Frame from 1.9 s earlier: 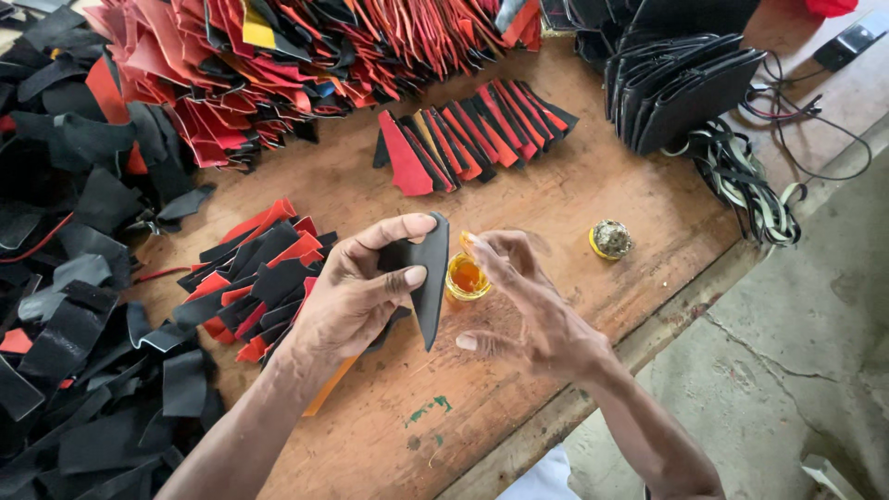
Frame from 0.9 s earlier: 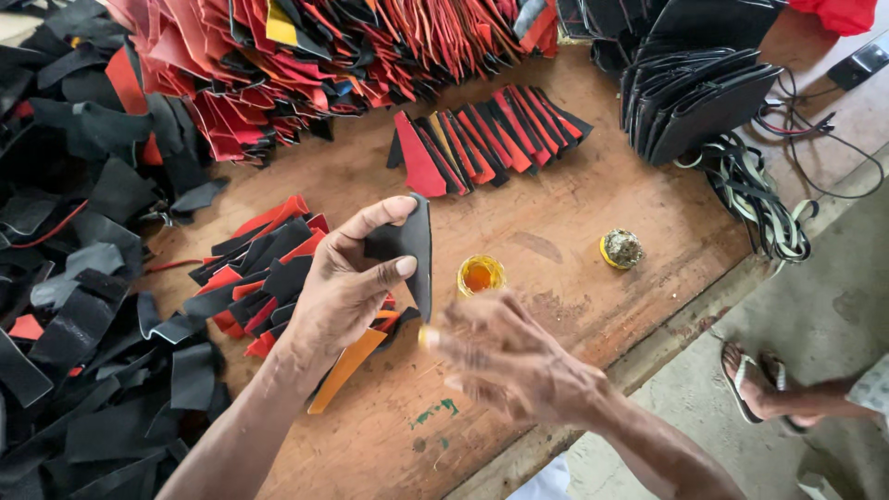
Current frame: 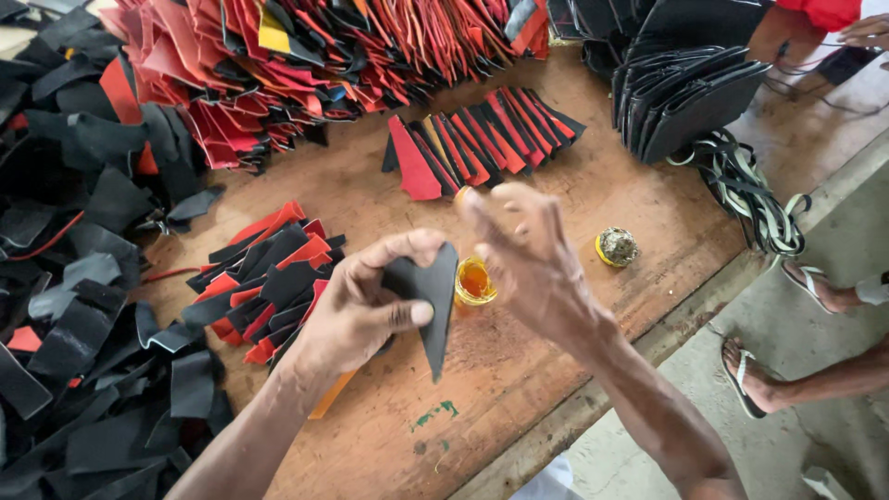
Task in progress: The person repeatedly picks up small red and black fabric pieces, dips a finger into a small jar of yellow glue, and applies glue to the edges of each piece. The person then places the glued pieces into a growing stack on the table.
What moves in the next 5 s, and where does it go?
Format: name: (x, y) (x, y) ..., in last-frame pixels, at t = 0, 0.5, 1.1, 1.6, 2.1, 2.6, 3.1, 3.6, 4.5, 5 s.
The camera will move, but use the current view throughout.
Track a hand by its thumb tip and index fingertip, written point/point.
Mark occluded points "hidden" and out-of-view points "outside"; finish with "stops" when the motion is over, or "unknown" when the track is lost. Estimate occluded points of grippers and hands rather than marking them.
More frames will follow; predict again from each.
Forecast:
black triangular fabric piece: (431, 299) (430, 174) (434, 154) (399, 175) stops
orange fabric strip: (332, 393) (332, 393) (332, 393) (332, 393) (366, 360) (364, 345) (419, 322) (420, 315) (409, 308) (420, 327)
left hand: (427, 311)/(430, 246) (390, 202)/(404, 190) (390, 184)/(407, 173) (376, 283)/(396, 266) (342, 367)/(366, 338) (363, 320)/(355, 296) (408, 304)/(416, 264) (407, 306)/(415, 258) (398, 299)/(403, 249) (410, 313)/(417, 262)
right hand: (492, 256)/(468, 206) (533, 254)/(545, 212) (534, 258)/(546, 213) (517, 277)/(530, 220) (493, 325)/(474, 287) (513, 325)/(503, 291) (480, 365)/(481, 268) (451, 371)/(435, 287) (470, 326)/(436, 293) (467, 299)/(445, 238)

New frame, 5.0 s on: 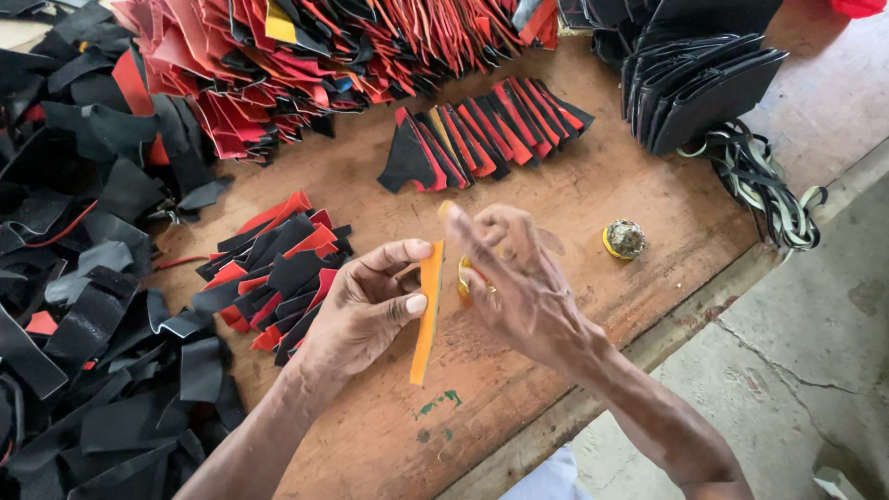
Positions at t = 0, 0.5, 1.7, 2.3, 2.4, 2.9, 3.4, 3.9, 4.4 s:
orange fabric strip: (428, 312) (366, 232) (425, 140) (410, 148) stops
long black fabric strip: (406, 312) (406, 312) (406, 312) (406, 312) (406, 312) (415, 325) (409, 330) (415, 327) (425, 330)
left hand: (418, 300)/(425, 249) (368, 242)/(349, 222) (402, 181)/(421, 174) (387, 362)/(391, 346) (382, 364)/(390, 343) (391, 355)/(399, 341) (416, 314)/(424, 276) (415, 294)/(423, 240) (418, 296)/(424, 241)
right hand: (475, 287)/(454, 225) (513, 310)/(507, 286) (536, 259)/(538, 215) (524, 319)/(506, 266) (519, 324)/(498, 275) (499, 307)/(482, 275) (543, 285)/(555, 238) (466, 359)/(471, 240) (454, 357)/(450, 243)

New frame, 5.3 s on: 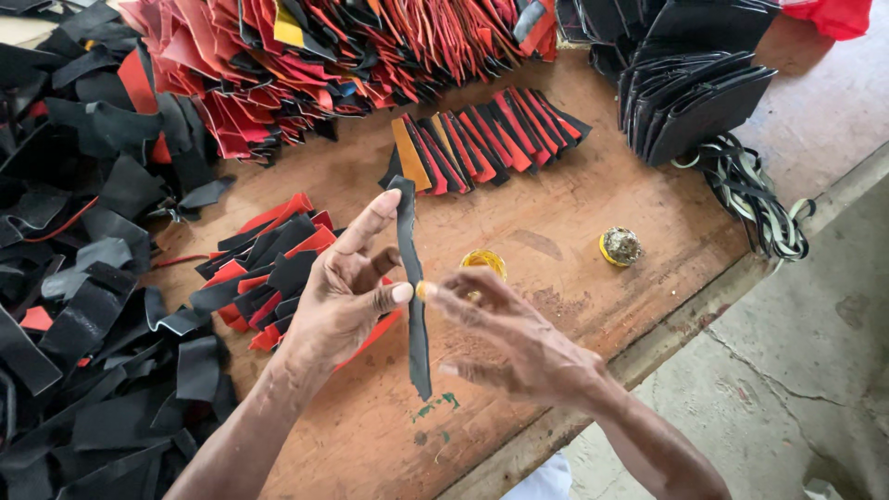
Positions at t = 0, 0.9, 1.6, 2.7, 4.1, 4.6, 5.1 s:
long black fabric strip: (415, 287) (390, 253) (410, 304) (413, 306) (426, 205) (430, 190) (416, 152)
left hand: (409, 294)/(394, 198) (393, 268)/(367, 164) (408, 292)/(410, 210) (412, 299)/(414, 215) (413, 272)/(433, 244) (418, 248)/(439, 228) (399, 207)/(418, 192)
right hand: (448, 374)/(432, 296) (437, 405)/(401, 380) (461, 304)/(432, 271) (457, 300)/(427, 258) (514, 234)/(525, 176) (396, 166)/(392, 100) (396, 116)/(409, 64)

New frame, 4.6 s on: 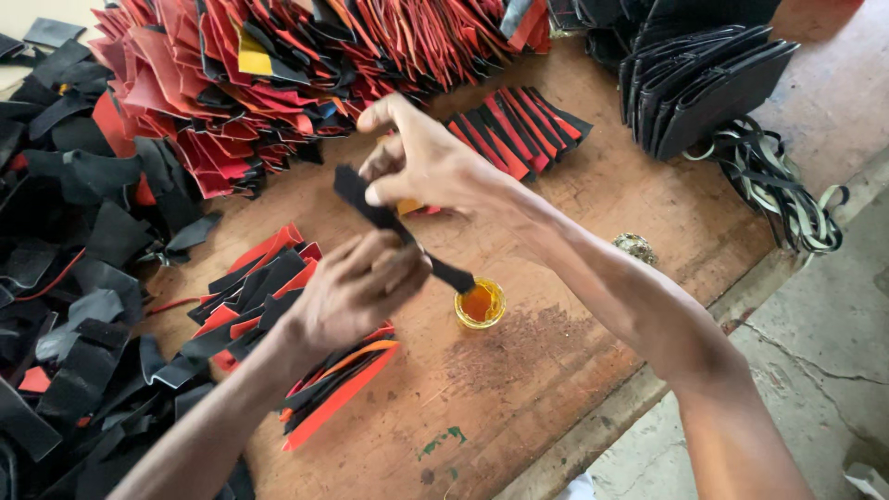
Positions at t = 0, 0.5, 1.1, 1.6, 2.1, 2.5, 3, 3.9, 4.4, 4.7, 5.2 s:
long black fabric strip: (403, 233) (390, 178) (392, 190) (406, 205) (403, 211) (371, 236) stops
red tapered fabric piece: (340, 399) (340, 399) (340, 399) (340, 399) (340, 399) (340, 399) (340, 399) (355, 386) (338, 389) (385, 394) (392, 376)
left hand: (403, 285)/(422, 264) (386, 233)/(404, 217) (418, 215)/(412, 197) (434, 221)/(391, 182) (432, 228)/(393, 194) (409, 232)/(381, 217) (354, 419)/(372, 367) (344, 378)/(340, 365) (328, 352)/(320, 314) (378, 352)/(384, 306) (386, 331)/(393, 281)
right hand: (374, 199)/(364, 129) (374, 140)/(381, 85) (386, 139)/(376, 74) (440, 223)/(444, 142) (484, 255)/(496, 181) (506, 309)/(498, 232) (512, 365)/(484, 316) (520, 348)/(505, 310) (491, 401)/(494, 334) (445, 436)/(439, 307) (437, 416)/(413, 325)

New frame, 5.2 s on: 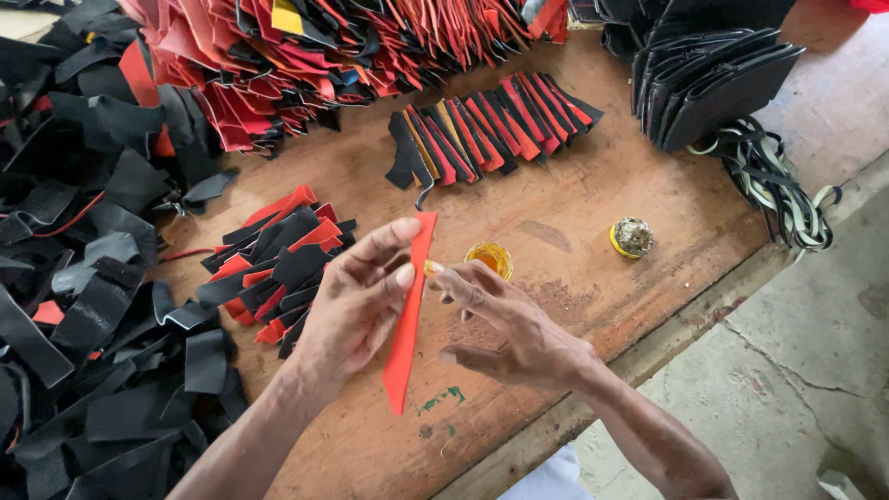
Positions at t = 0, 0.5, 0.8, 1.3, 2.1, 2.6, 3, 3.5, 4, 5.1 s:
red tapered fabric piece: (408, 314) (413, 261) (407, 234) (414, 232) (432, 253) (394, 123) (397, 113) (401, 112) (410, 120) (418, 165)
left hand: (406, 272)/(415, 228) (418, 220)/(418, 177) (411, 195)/(408, 151) (416, 191)/(414, 149) (429, 210)/(430, 158) (374, 149)/(363, 139) (389, 153)/(381, 144) (391, 165)/(389, 154) (401, 187)/(404, 176) (426, 198)/(403, 166)
right hand: (446, 359)/(433, 266) (453, 352)/(442, 277) (445, 367)/(413, 325) (445, 345)/(410, 299) (471, 286)/(447, 255) (537, 255)/(558, 197) (480, 188)/(493, 106) (427, 162)/(424, 83) (429, 193)/(418, 89) (471, 181)/(461, 96)

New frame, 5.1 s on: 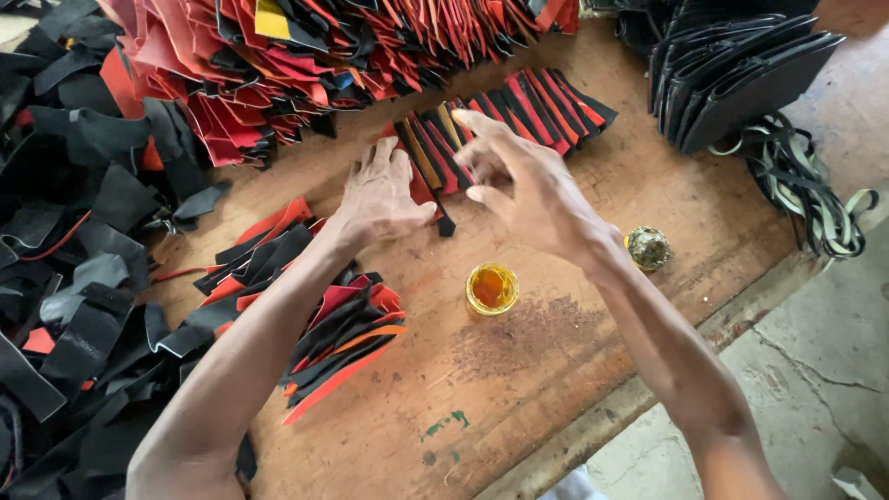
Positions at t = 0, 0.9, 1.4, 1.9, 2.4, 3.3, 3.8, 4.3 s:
red tapered fabric piece: (417, 185) (387, 221) stops
red pointed fabric piece: (336, 383) (370, 378) (387, 376) (372, 350) (438, 364) (396, 323) (377, 303) (378, 296)
left hand: (427, 209)/(402, 176) (360, 379)/(380, 345) (353, 376)/(369, 357) (362, 318)/(363, 279) (420, 322)/(422, 277) (395, 304)/(397, 230) (387, 303)/(375, 214) (389, 299)/(374, 211)
right hand: (472, 198)/(462, 111) (538, 351)/(514, 294) (508, 327)/(485, 285) (546, 328)/(553, 285) (476, 379)/(488, 257) (453, 404)/(427, 355) (458, 377)/(414, 351) (455, 404)/(395, 394)

